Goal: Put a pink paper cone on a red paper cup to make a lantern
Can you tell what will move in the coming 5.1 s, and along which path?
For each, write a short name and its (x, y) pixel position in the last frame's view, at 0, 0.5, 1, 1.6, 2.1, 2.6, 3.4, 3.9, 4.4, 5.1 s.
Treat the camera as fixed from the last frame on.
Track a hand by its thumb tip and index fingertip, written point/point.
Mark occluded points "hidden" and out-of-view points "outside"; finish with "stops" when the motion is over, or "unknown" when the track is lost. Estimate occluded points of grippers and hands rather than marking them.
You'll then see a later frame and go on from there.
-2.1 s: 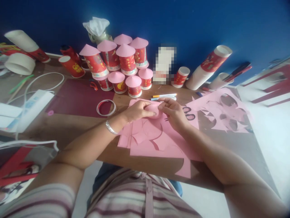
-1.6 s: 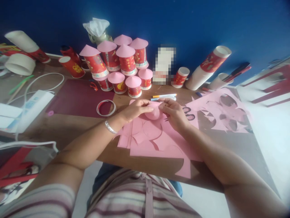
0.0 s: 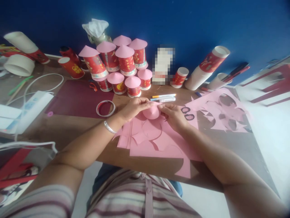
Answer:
pink paper cone: (152, 111) (154, 109) (154, 109) (154, 109) (154, 108) (152, 106) (154, 104) (140, 102) (124, 103) (120, 103)
left hand: (155, 104)/(150, 108) (155, 106)/(150, 108) (154, 106)/(149, 108) (155, 107)/(150, 108) (154, 103)/(149, 107) (152, 100)/(150, 104) (151, 96)/(146, 103) (138, 99)/(136, 99) (120, 103)/(120, 101) (114, 105)/(114, 102)
right hand: (159, 104)/(159, 112) (156, 110)/(153, 110) (157, 110)/(154, 110) (156, 110)/(152, 110) (162, 103)/(161, 109) (161, 103)/(160, 110) (162, 100)/(162, 110) (157, 105)/(154, 105) (156, 107)/(153, 109) (155, 109)/(153, 110)

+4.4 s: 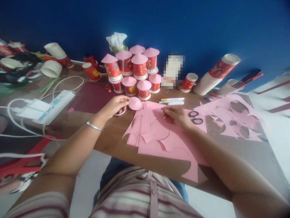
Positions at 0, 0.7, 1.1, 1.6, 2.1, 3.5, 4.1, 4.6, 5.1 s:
small white glue tube: hidden hidden hidden hidden hidden (173, 104) (173, 101) (182, 100) (176, 104)
left hand: (131, 103)/(131, 102) (125, 104)/(126, 102) (129, 107)/(129, 107) (144, 130)/(143, 129) (186, 133)/(189, 127) (176, 123)/(178, 125) (161, 105)/(161, 106) stops
right hand: (165, 109)/(162, 110) (164, 110)/(162, 112) (164, 110)/(162, 112) (171, 106)/(168, 107) (160, 101)/(158, 105) (176, 102)/(175, 102) (176, 104)/(172, 98) (180, 100)/(180, 99) (175, 105)/(175, 104)

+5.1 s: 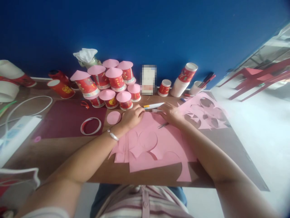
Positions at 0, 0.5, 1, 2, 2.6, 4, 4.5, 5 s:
small red paper cup: (164, 88) (164, 88) (162, 89) (155, 115) (143, 121) (144, 120) (144, 120) (147, 124)
left hand: (143, 112)/(144, 112) (143, 113)/(144, 115) (146, 115)/(146, 118) (139, 105)/(140, 102) (144, 112)/(145, 106) (150, 125)/(148, 117) (150, 126)/(147, 119) (137, 110)/(147, 111)
right hand: (158, 111)/(157, 110) (160, 108)/(159, 106) (162, 86)/(161, 79) (161, 108)/(158, 100) (148, 125)/(146, 108) (145, 128)/(145, 113) (161, 112)/(158, 106) (159, 110)/(156, 113)

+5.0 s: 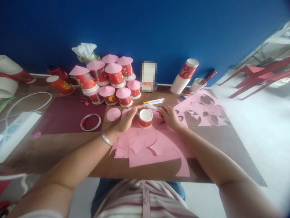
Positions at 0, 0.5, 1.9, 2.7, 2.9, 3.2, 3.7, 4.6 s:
small red paper cup: (145, 118) (145, 118) (145, 118) (145, 118) (145, 118) (145, 118) (145, 120) (151, 114)
white marker with teal end: (153, 107) (155, 103) (149, 104) (152, 106) (152, 106) (164, 96) (154, 105) (163, 105)
light blue marker cap: hidden hidden (144, 104) (140, 108) (139, 109) (137, 108) (141, 110) (141, 113)
left hand: (137, 106)/(147, 108) (143, 110)/(144, 109) (143, 111)/(143, 109) (142, 109)/(141, 109) (143, 110)/(142, 110) (141, 108)/(139, 111) (141, 112)/(144, 110) (138, 116)/(143, 109)
right hand: (158, 107)/(156, 110) (165, 107)/(161, 104) (155, 103)/(152, 105) (153, 103)/(152, 104) (151, 104)/(150, 106) (164, 93)/(160, 96) (148, 130)/(146, 106) (152, 119)/(156, 104)

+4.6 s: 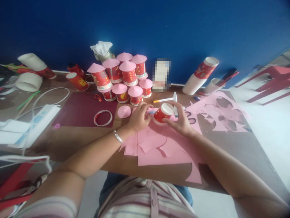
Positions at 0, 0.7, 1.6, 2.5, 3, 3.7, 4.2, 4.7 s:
small red paper cup: (163, 114) (159, 118) (157, 113) (157, 114) (157, 113) (156, 111) stops
white marker with teal end: (175, 105) (178, 107) (175, 116) (180, 116) (180, 116) (182, 133) stops
left hand: (148, 115)/(153, 108) (167, 128)/(166, 115) (161, 125)/(164, 110) (163, 128)/(164, 114) (162, 128)/(166, 110) (159, 125)/(160, 110) stops
right hand: (162, 119)/(168, 104) (168, 116)/(170, 105) (171, 122)/(165, 115) (174, 113)/(172, 116) (173, 112)/(171, 116) (167, 126)/(168, 127) stops

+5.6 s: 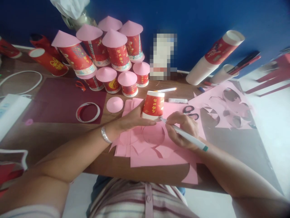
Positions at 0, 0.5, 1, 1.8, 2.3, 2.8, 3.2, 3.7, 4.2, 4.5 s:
white marker with teal end: (185, 135) (184, 135) (184, 135) (184, 133) (184, 133) (186, 129) (186, 132) (188, 127) (183, 133) (182, 133)
left hand: (157, 125)/(160, 104) (157, 125)/(159, 104) (157, 125)/(160, 105) (158, 125)/(161, 105) (157, 125)/(160, 107) (157, 123)/(160, 108) stops
right hand: (168, 124)/(168, 126) (167, 124)/(167, 126) (167, 124)/(168, 126) (167, 121)/(167, 124) (167, 122)/(167, 125) (170, 116)/(166, 118) (165, 122)/(162, 120) (167, 119)/(169, 121) (165, 122)/(167, 125) (164, 121)/(167, 124)

